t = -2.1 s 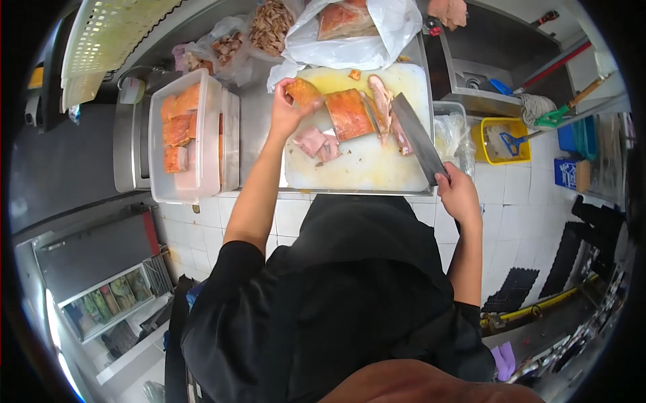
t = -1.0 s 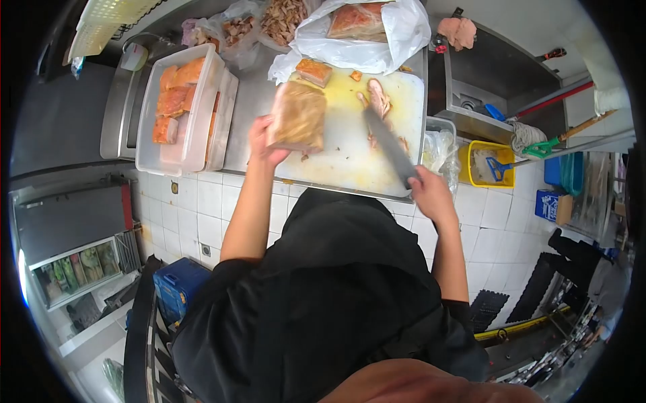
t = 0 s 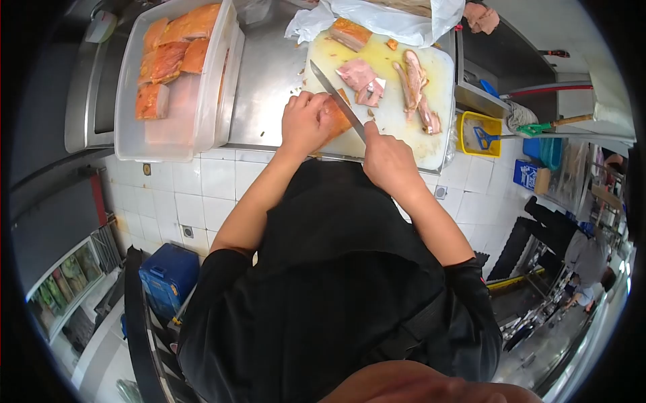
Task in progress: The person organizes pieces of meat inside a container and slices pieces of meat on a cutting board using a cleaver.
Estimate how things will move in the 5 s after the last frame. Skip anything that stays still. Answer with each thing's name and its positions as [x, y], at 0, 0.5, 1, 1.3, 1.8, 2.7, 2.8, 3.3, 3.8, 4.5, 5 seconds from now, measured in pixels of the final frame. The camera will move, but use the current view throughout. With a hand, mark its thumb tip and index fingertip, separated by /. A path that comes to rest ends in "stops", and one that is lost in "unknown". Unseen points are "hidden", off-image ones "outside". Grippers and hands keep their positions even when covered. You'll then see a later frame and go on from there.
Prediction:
steel cleaver: [339, 102] [335, 101] [336, 104] [336, 106] [335, 108] [330, 107] [329, 110] [329, 100] [423, 71] [440, 83] [431, 90]
large golden-skinned pork block: [328, 117] [334, 115] [329, 119] [324, 121] [327, 121] [327, 123] [329, 122] [324, 121] [305, 107] hidden [409, 59]
golden-skinned pork offcut: hidden hidden hidden hidden hidden [344, 105] [344, 105] [340, 94] [349, 89] stops
left hand: [323, 113]/[327, 100] [322, 114]/[326, 100] [309, 110]/[315, 101] [291, 108]/[297, 100] [322, 115]/[325, 105] [323, 114]/[325, 109] [323, 114]/[324, 109] [323, 107]/[325, 101] [315, 113]/[291, 90] unknown
right hand: [375, 149]/[373, 137] [373, 152]/[374, 144] [374, 155]/[375, 146] [372, 157]/[373, 147] [371, 160]/[372, 152] [358, 157]/[359, 147] [355, 153]/[356, 146] [347, 131]/[346, 124] [427, 118]/[434, 104] [446, 125]/[450, 113] [442, 131]/[445, 118]

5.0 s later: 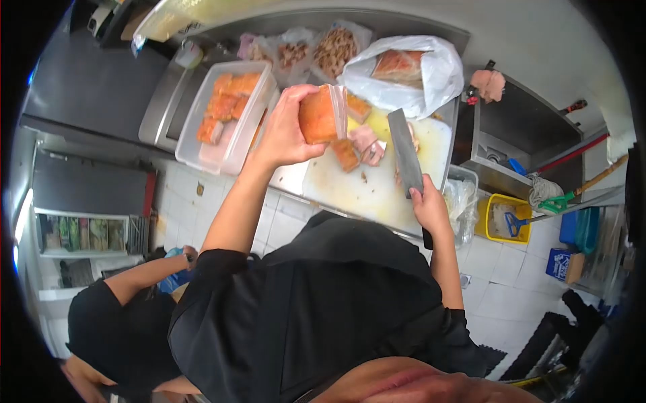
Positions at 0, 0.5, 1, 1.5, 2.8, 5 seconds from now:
steel cleaver: [405, 152] [347, 163] [327, 151] [332, 170] [320, 163] [425, 153]
large golden-skinned pork block: [323, 114] [321, 175] [322, 172] [324, 173] [318, 174] hidden
left hand: [323, 139]/[315, 90] [314, 173]/[310, 177] [325, 186]/[318, 159] [324, 190]/[319, 163] [316, 175]/[314, 163] unknown
right hand: [413, 190]/[420, 179] [364, 195]/[370, 182] [347, 187]/[348, 175] [353, 207]/[354, 195] [345, 204]/[344, 192] [427, 191]/[435, 183]

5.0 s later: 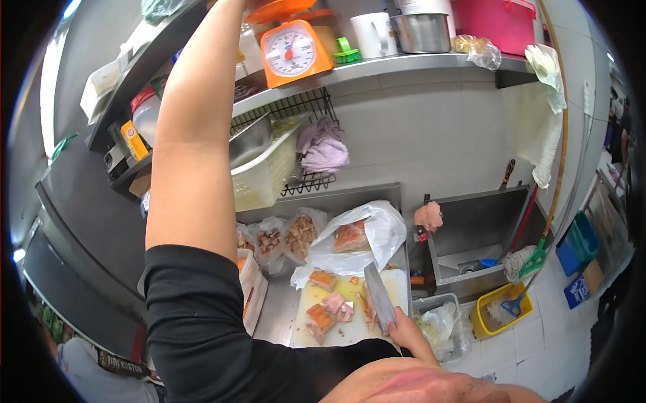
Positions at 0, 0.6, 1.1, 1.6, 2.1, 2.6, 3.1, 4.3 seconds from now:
steel cleaver: [380, 297] [377, 293] [370, 300] [341, 307] [313, 312] [303, 327] [305, 331] [298, 323]
large golden-skinned pork block: hidden hidden hidden hidden [288, 329] [302, 338] [304, 338] [299, 335]

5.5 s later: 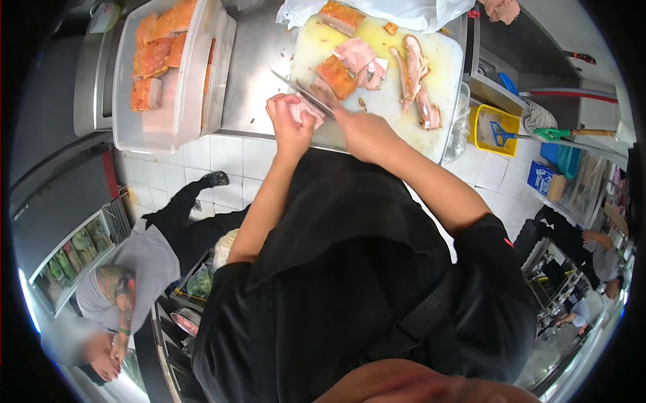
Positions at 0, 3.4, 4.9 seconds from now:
steel cleaver: [305, 95] [433, 82] [313, 121]
large golden-skinned pork block: [306, 112] hidden [304, 127]
right hand: [351, 131]/[341, 112] [437, 133]/[438, 109] [349, 163]/[346, 148]

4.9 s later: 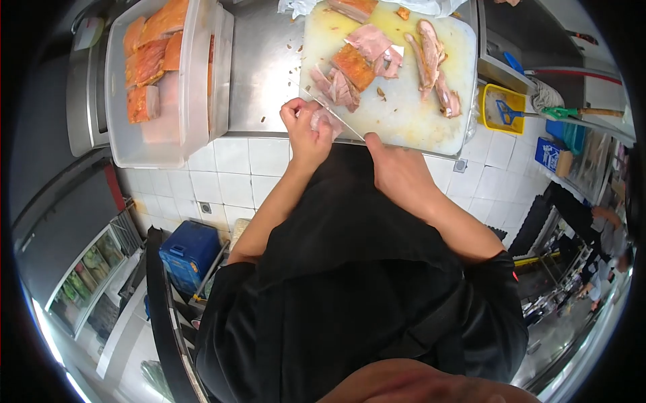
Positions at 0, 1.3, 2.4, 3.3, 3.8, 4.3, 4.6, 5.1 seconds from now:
steel cleaver: [335, 116] [405, 43] [480, 63] hidden hidden hidden [387, 45] [417, 72]
large golden-skinned pork block: [324, 123] [283, 97] hidden hidden hidden hidden [153, 100] [161, 93]
left hand: [324, 120]/[317, 104] [272, 130]/[253, 62] unknown
right hand: [378, 159]/[374, 143] [426, 99]/[427, 74] [480, 110]/[481, 95] unknown

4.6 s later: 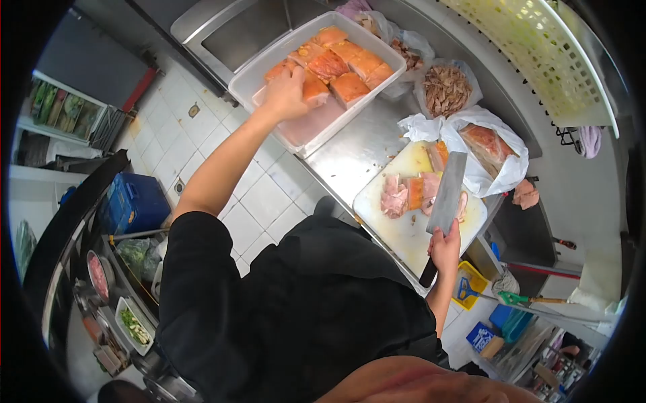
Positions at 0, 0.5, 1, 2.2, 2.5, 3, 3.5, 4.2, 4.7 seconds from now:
steel cleaver: [447, 193] [449, 217] [463, 237] [450, 252] [446, 239] [459, 183] [453, 194] [462, 210] [451, 206]
large golden-skinned pork block: [309, 91] [310, 91] [322, 94] stops
small golden-skinned pork piece: [437, 155] [437, 155] [437, 155] [436, 147] [435, 154] [440, 151] [436, 142] [428, 180] [415, 178]
golden-skinned pork offcut: [414, 192] [414, 192] [416, 191] [426, 161] [429, 162] [442, 159] [446, 153] [437, 194] [424, 193]
left hand: [318, 100]/[307, 73] [299, 106]/[300, 82] [423, 202]/[429, 183] [429, 163]/[454, 161] [437, 174]/[454, 156] [444, 152]/[456, 151] [439, 133]/[453, 134] [435, 166]/[459, 168] [419, 158]/[439, 171]
right hand: [436, 229]/[443, 218] [432, 249]/[441, 241] [445, 267]/[457, 260] [434, 280]/[439, 276] [430, 267]/[436, 265] [440, 237]/[457, 218] [438, 249]/[451, 227] [448, 259]/[462, 240] [441, 256]/[452, 236]

